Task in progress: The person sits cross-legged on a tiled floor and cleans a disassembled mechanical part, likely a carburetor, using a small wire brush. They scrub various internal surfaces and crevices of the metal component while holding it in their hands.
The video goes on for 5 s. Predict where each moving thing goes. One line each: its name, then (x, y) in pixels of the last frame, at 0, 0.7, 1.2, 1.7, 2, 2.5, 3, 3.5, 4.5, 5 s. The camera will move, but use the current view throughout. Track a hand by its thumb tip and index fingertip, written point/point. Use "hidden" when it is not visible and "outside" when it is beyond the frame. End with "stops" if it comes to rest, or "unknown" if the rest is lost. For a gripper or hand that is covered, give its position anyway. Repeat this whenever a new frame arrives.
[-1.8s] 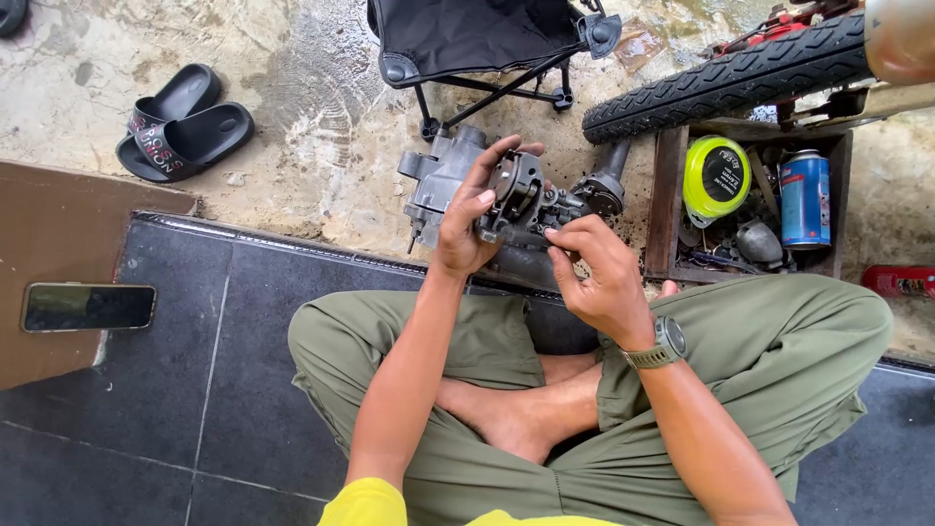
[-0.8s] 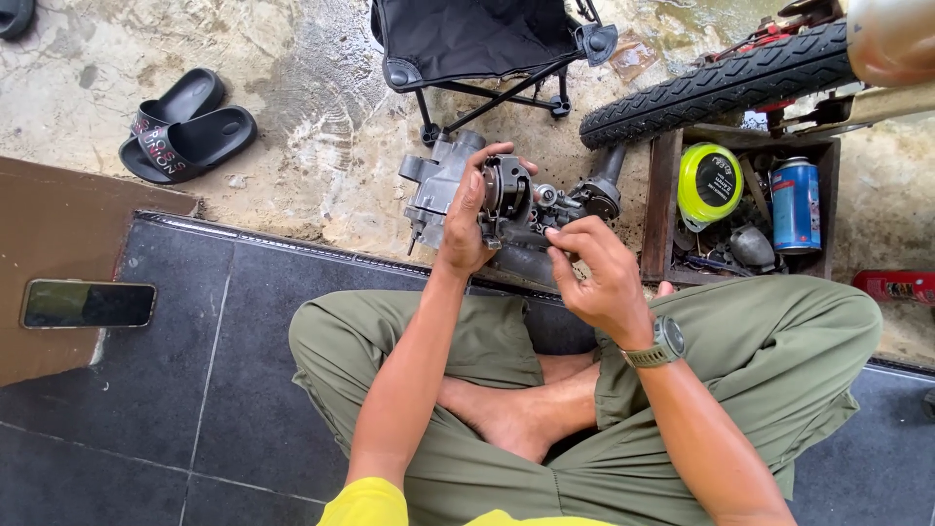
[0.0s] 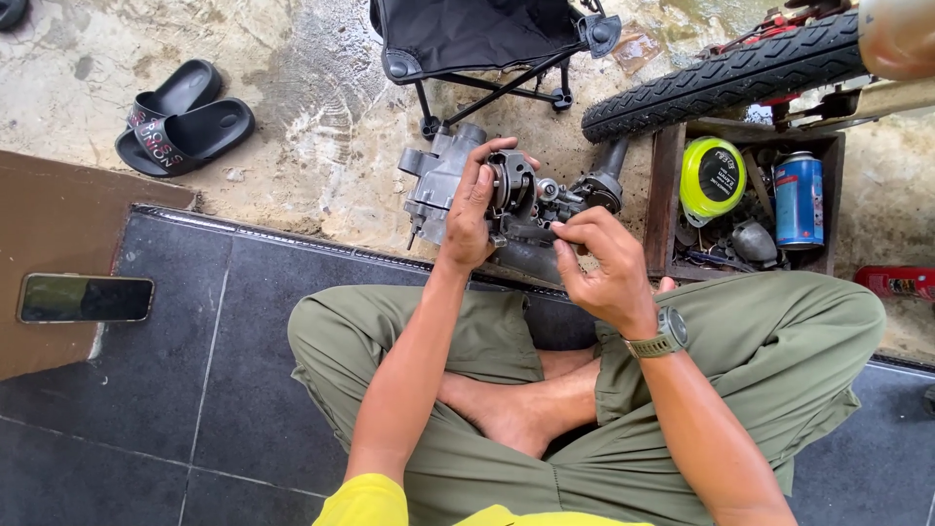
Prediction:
small dark wire brush: (536, 232) (543, 230) (533, 235) (528, 235) (535, 232) (535, 232) (564, 214) (553, 222) (571, 212) (561, 228)
left hand: (481, 169)/(508, 141) (480, 170)/(507, 141) (484, 179)/(511, 142) (490, 180)/(514, 142) (491, 180)/(515, 142) (490, 177)/(516, 142) (493, 178)/(521, 146) (488, 183)/(516, 140) (509, 195)/(527, 141) (495, 207)/(538, 144)
right hand: (559, 239)/(552, 230) (561, 235)/(555, 227) (555, 238)/(546, 231) (549, 240)/(542, 237) (556, 238)/(547, 231) (557, 237)/(548, 230) (576, 222)/(572, 218) (569, 231)/(562, 225) (584, 221)/(580, 212) (578, 236)/(569, 227)

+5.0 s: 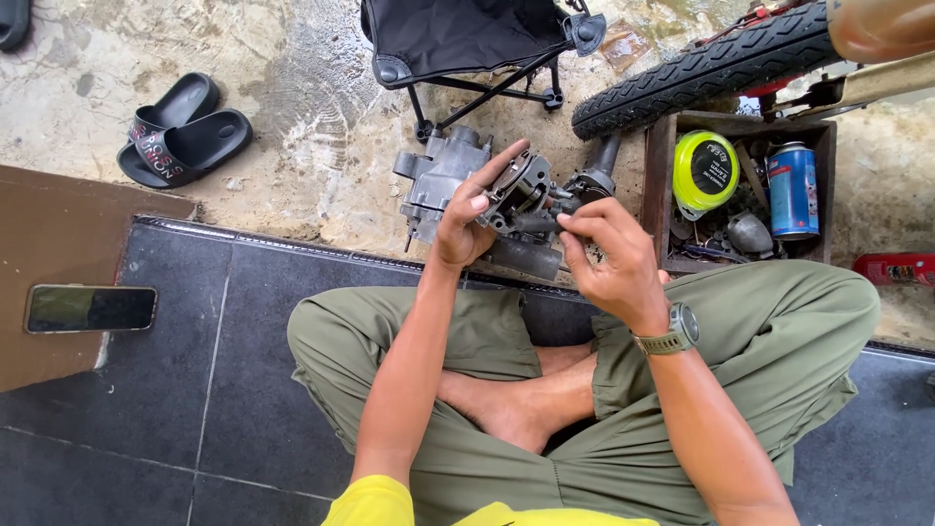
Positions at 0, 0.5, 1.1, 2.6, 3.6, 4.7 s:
metal carburetor-like part: (516, 191) (516, 192) (514, 205) (528, 213) (531, 217) (530, 222)
small dark wire brush: (549, 224) (565, 211) (552, 230) (569, 214) (567, 221) (561, 220)
left hand: (483, 205)/(524, 142) (472, 186)/(525, 140) (454, 181)/(535, 150) (485, 193)/(541, 174) (489, 194)/(544, 173) (488, 195)/(551, 185)
right hand: (566, 232)/(557, 223) (581, 221)/(573, 210) (570, 237)/(560, 227) (588, 219)/(579, 210) (583, 226)/(576, 217) (575, 224)/(572, 221)

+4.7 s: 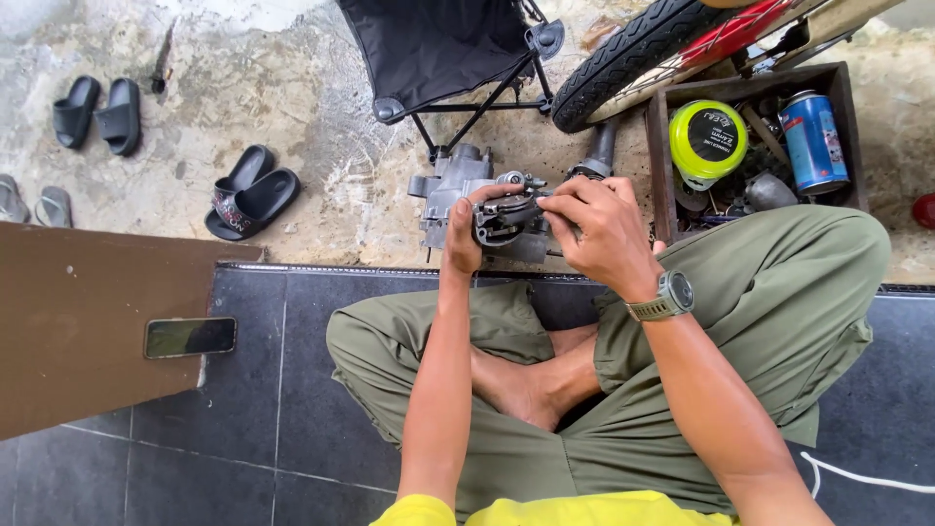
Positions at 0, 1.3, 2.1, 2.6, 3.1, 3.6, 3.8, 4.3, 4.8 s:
small dark wire brush: (533, 210) (549, 199) (537, 208) (548, 203) (548, 206) (537, 208) (547, 206) (551, 195) (551, 194)
left hand: (462, 195)/(523, 182) (462, 194)/(521, 179) (470, 194)/(524, 181) (465, 195)/(522, 182) (468, 198)/(524, 185) (467, 199)/(519, 181) (470, 204)/(516, 178) (468, 194)/(499, 186) (469, 194)/(497, 186)
right hand: (545, 212)/(543, 210) (560, 199)/(556, 198) (548, 208)/(544, 207) (560, 204)/(558, 201) (560, 206)/(557, 205) (550, 208)/(544, 209) (560, 206)/(557, 203) (565, 197)/(560, 193) (564, 195)/(559, 191)

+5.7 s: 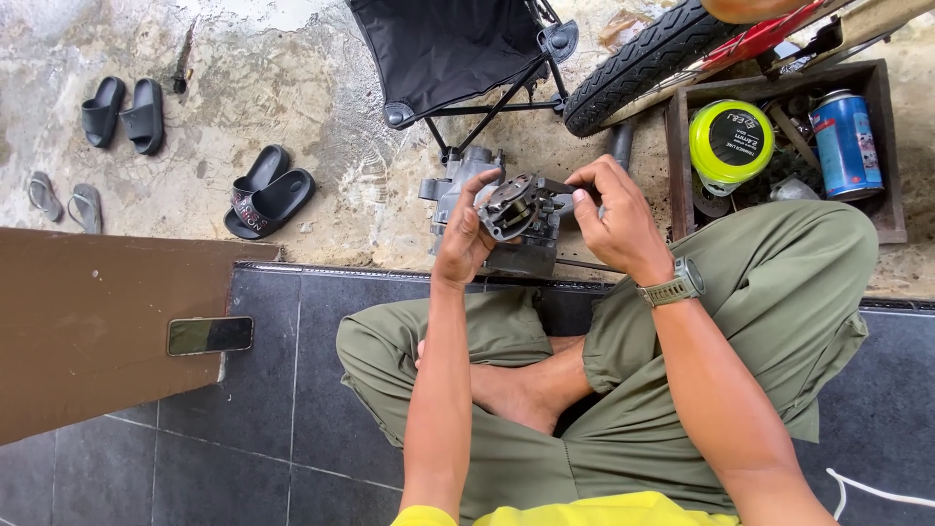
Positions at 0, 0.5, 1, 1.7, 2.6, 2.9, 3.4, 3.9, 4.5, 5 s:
small dark wire brush: (564, 187) (561, 188) (572, 195) (548, 195) (538, 208) (542, 206) (538, 208) (547, 206) (550, 198) (540, 207)
left hand: (465, 210)/(494, 170) (439, 198)/(475, 188) (459, 203)/(486, 196) (463, 200)/(510, 176) (469, 210)/(513, 188) (473, 207)/(518, 185) (468, 205)/(517, 188) (452, 208)/(511, 190) (463, 198)/(498, 192) (463, 201)/(487, 200)
right hand: (580, 191)/(570, 182) (575, 191)/(564, 184) (561, 195)/(554, 188) (559, 194)/(557, 190) (549, 207)/(547, 205) (554, 206)/(553, 203) (551, 208)/(549, 206) (559, 205)/(558, 201) (565, 196)/(563, 193) (554, 207)/(552, 203)

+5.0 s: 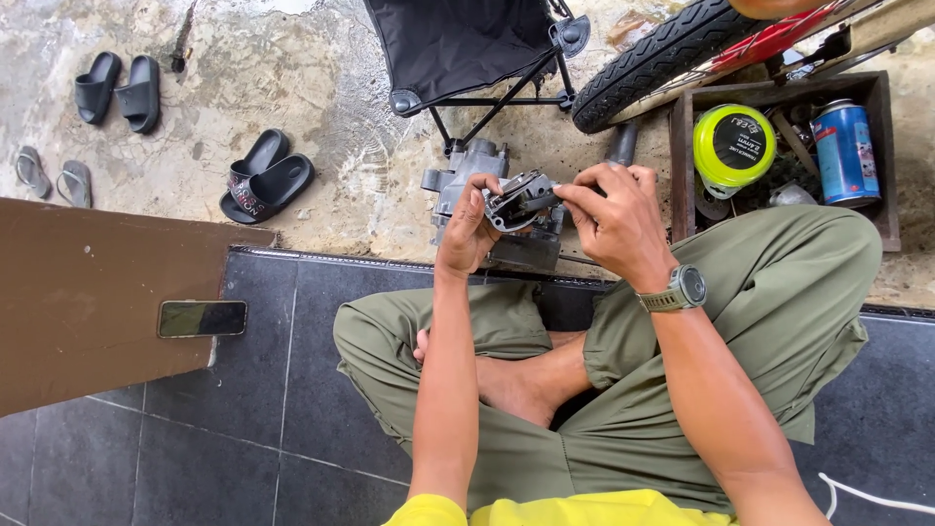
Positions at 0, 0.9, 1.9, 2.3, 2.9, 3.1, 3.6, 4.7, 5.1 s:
small dark wire brush: (549, 200) (570, 198) stops
left hand: (472, 190)/(496, 190) (497, 212)/(501, 199) (519, 245)/(513, 163) (523, 248)/(513, 171) (520, 250)/(514, 166) (524, 256)/(516, 165) (519, 254)/(516, 165) (527, 258)/(521, 166) (528, 258)/(519, 170)
right hand: (563, 200)/(561, 197) (557, 204)/(552, 168) (537, 202)/(541, 178) (532, 210)/(536, 169) (527, 219)/(545, 168) (523, 224)/(539, 169) stops

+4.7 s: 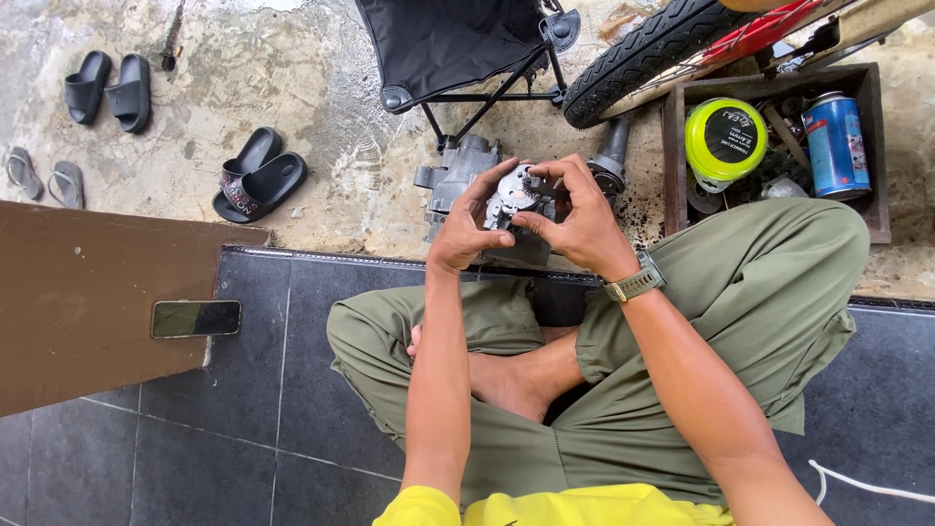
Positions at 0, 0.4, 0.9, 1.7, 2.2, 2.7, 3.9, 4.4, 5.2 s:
small dark wire brush: (557, 193) (557, 194) (556, 193) (559, 193) (563, 191) (563, 191) (560, 192) (569, 184) (584, 183)
left hand: (519, 253)/(513, 161) (520, 253)/(511, 165) (517, 250)/(507, 164) (520, 247)/(505, 169) (526, 248)/(506, 172) (526, 247)/(504, 176) (524, 246)/(505, 177) (489, 208)/(490, 157) (476, 194)/(508, 162)
right hand: (513, 215)/(530, 170) (512, 217)/(531, 169) (511, 217)/(528, 169) (515, 217)/(533, 162) (515, 220)/(539, 162) (519, 218)/(539, 162) (518, 219)/(537, 162) (550, 195)/(562, 154) (558, 195)/(554, 188)

